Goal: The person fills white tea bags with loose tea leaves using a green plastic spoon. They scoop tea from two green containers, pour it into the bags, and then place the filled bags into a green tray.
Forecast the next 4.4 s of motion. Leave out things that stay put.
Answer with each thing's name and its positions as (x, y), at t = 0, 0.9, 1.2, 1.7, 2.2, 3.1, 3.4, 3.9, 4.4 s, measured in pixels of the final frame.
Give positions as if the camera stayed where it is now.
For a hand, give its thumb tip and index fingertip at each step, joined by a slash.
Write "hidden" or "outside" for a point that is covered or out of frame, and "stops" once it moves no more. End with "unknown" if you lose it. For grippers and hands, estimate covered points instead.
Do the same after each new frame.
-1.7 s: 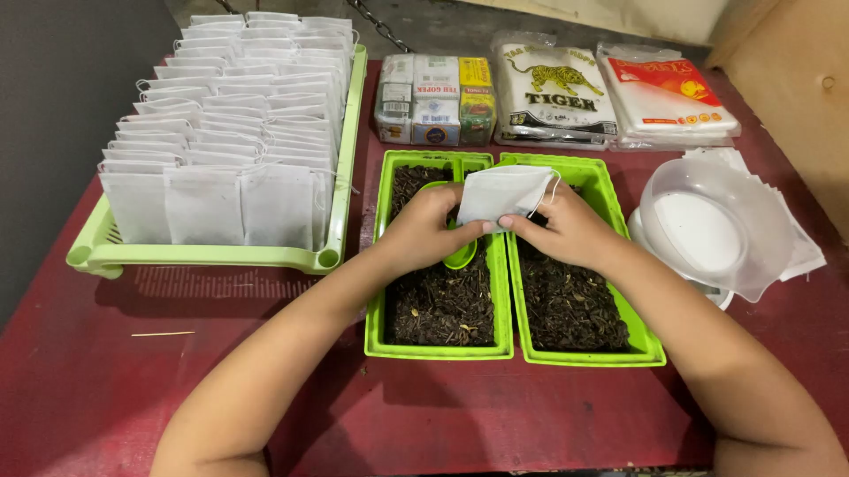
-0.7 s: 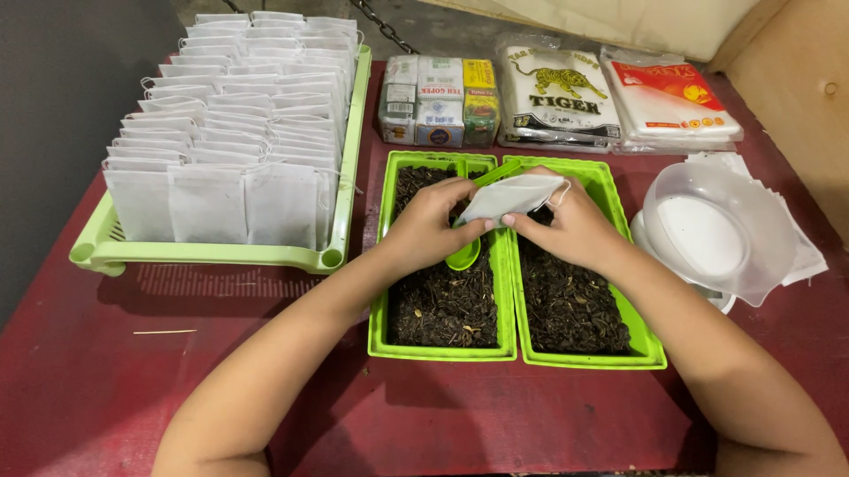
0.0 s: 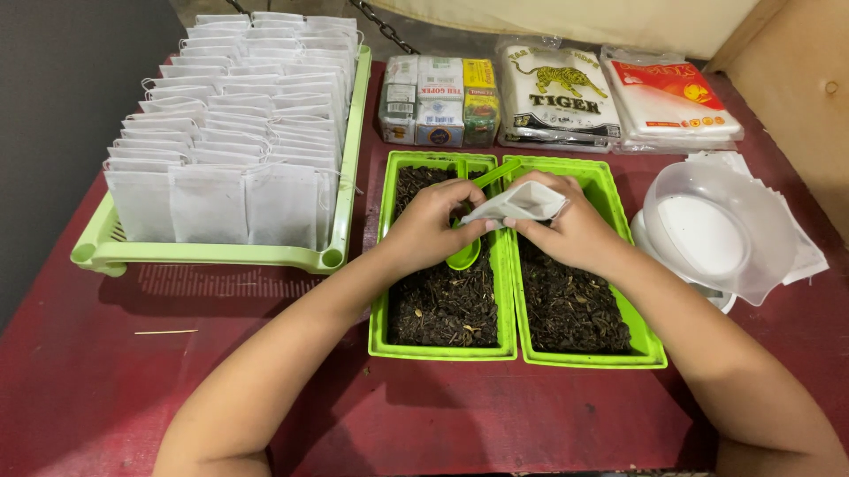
white tea bag: (517, 205) (520, 223) (579, 212) (733, 186) (735, 206) (735, 206) (735, 206) (727, 207) (723, 220)
left hand: (488, 223)/(485, 215) (493, 233)/(499, 228) (555, 218)/(555, 212) (694, 202)/(720, 165) (691, 187)/(711, 147) (705, 184)/(700, 178) (704, 205)/(707, 187) (699, 202)/(699, 180) (697, 167)/(697, 148)
right hand: (510, 220)/(505, 193) (523, 231)/(518, 221) (596, 218)/(571, 199) (775, 185)/(760, 185) (806, 173)/(801, 156) (798, 170)/(786, 159) (773, 187)/(759, 160) (736, 196)/(720, 176) (725, 199)/(718, 187)

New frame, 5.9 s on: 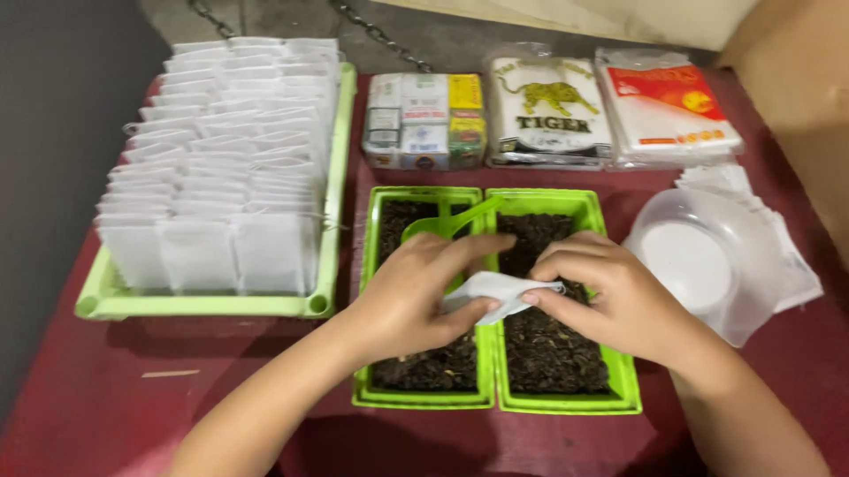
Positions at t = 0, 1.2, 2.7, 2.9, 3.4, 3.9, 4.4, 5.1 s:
white tea bag: (501, 294) (158, 262) (151, 250) (161, 250) (156, 255) stops
left hand: (493, 309)/(512, 245) (140, 258)/(145, 249) (127, 231)/(132, 212) (120, 228)/(125, 210) (164, 170)/(159, 155) (503, 237)/(505, 209) (708, 226)/(697, 209) (772, 208)/(767, 210)
right hand: (524, 297)/(531, 289) (193, 258)/(178, 237) (186, 226)/(181, 222) (224, 227)/(228, 223) (393, 194)/(399, 190) (714, 160)/(700, 147) (784, 243)/(769, 221) (771, 225)/(769, 213)

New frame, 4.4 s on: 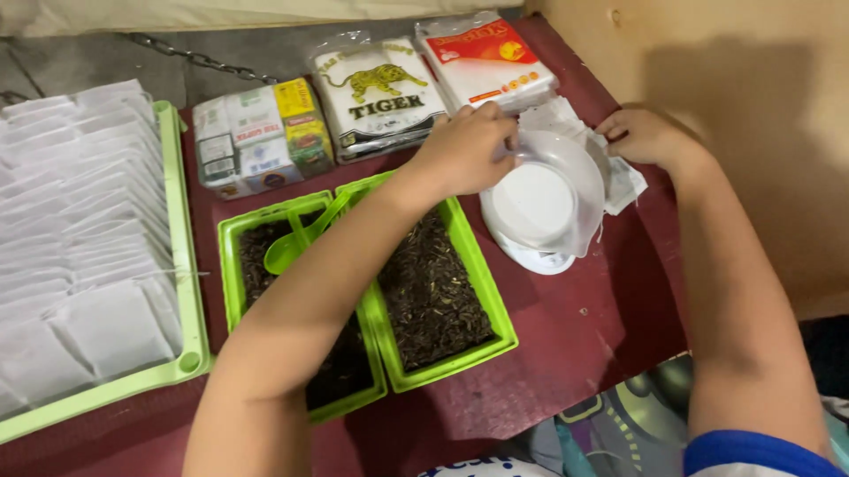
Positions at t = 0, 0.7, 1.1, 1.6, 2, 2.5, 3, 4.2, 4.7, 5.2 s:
white tea bag: (604, 166) (604, 170) (588, 137) (476, 78) (337, 199) (312, 247) (318, 250) (334, 279) (329, 258) (322, 251)
left hand: (521, 161)/(512, 150) (582, 128)/(583, 130) (570, 114)/(562, 116) (438, 87)/(430, 89) (334, 172)/(341, 158) (284, 230)/(289, 222) (278, 266)/(300, 264) (293, 275)/(296, 265) (295, 268)/(298, 261) (285, 264)/(287, 262)
right hand: (611, 153)/(596, 137) (599, 140)/(596, 131) (581, 112)/(572, 100) (506, 62)/(509, 21) (340, 180)/(291, 131) (331, 217)/(310, 216) (344, 234)/(328, 242) (331, 263)/(330, 259) (329, 267)/(335, 263) (334, 259)/(331, 255)

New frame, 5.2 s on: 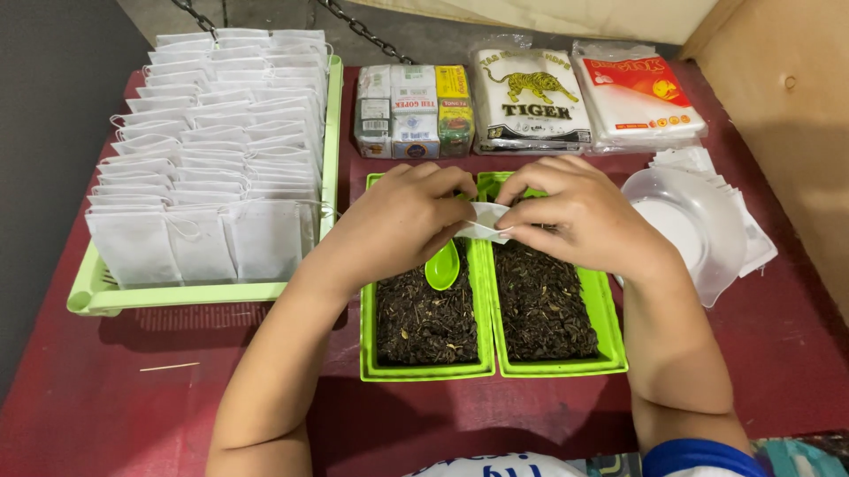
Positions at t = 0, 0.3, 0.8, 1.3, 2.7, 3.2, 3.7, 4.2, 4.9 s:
white tea bag: (483, 224) (480, 235) (480, 238) (478, 233) (482, 230) (478, 246) (477, 251) (483, 235) (480, 250)
left hand: (464, 224)/(465, 223) (469, 234)/(469, 225) (461, 229)/(460, 226) (461, 225)/(461, 222) (481, 225)/(464, 229) (485, 217)/(475, 222) (478, 244)/(489, 239) (470, 239)/(483, 230) (470, 237)/(469, 230)
right hand: (508, 234)/(504, 229) (508, 233)/(505, 224) (518, 239)/(518, 237) (514, 228)/(517, 221) (505, 233)/(509, 227) (510, 241)/(500, 237) (514, 234)/(512, 227) (510, 241)/(517, 239) (509, 249)/(517, 244)

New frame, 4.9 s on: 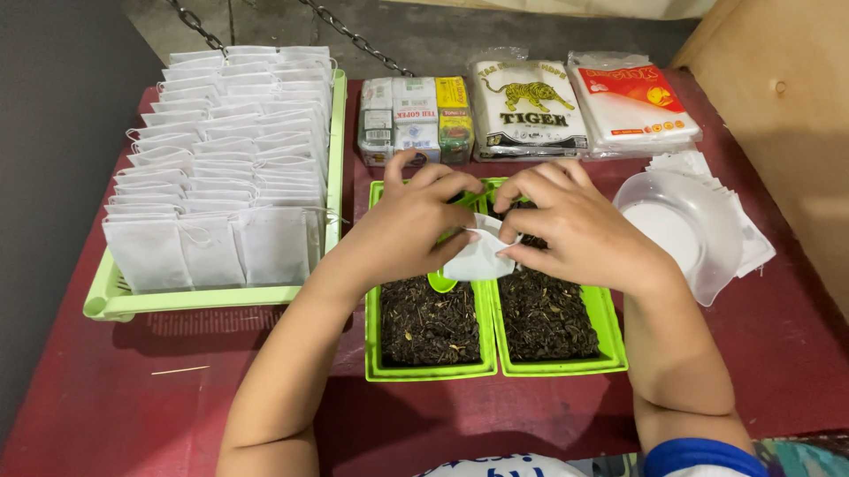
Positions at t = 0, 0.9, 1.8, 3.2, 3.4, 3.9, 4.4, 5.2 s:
white tea bag: (479, 252) (477, 248) (480, 234) (485, 237) (478, 237) (453, 262) (460, 249) (446, 205)
left hand: (469, 239)/(468, 233) (471, 231)/(472, 221) (465, 247)/(470, 232) (482, 254)/(500, 192) (486, 281)/(507, 222) (456, 286)/(511, 255) (470, 279)/(504, 231) (467, 240)/(481, 192)
right hand: (507, 250)/(514, 246) (503, 252)/(507, 244) (504, 246)/(509, 235) (524, 261)/(523, 255) (517, 258)/(502, 247) (494, 267)/(491, 269) (494, 266)/(504, 264) (498, 237)/(470, 211)

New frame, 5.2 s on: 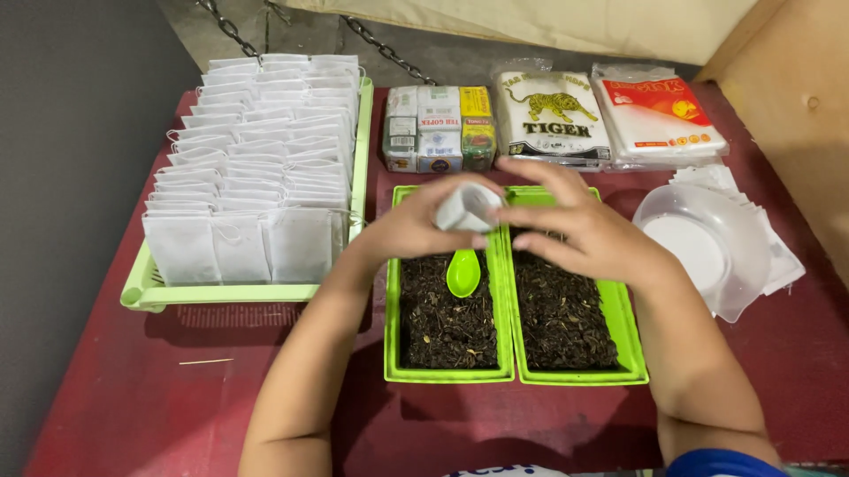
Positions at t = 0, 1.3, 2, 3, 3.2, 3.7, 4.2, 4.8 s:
white tea bag: (467, 212) (392, 194) (421, 205) (424, 206) (426, 206) (425, 206) (436, 213) (445, 229)
green plastic spoon: (463, 258) (462, 291) (468, 264) (481, 273) (482, 274) (495, 259) (528, 200) (510, 202)
left hand: (486, 247)/(501, 200) (425, 194)/(398, 170) (452, 215)/(428, 181) (452, 222)/(433, 186) (452, 222)/(436, 185) (452, 220)/(439, 182) (463, 234)/(450, 186) (468, 245)/(460, 197)
right hand: (517, 245)/(490, 219) (456, 275)/(436, 265) (476, 252)/(469, 249) (500, 263)/(480, 264) (501, 263)/(484, 262) (523, 230)/(504, 237) (584, 177)/(556, 181) (552, 207)/(532, 192)

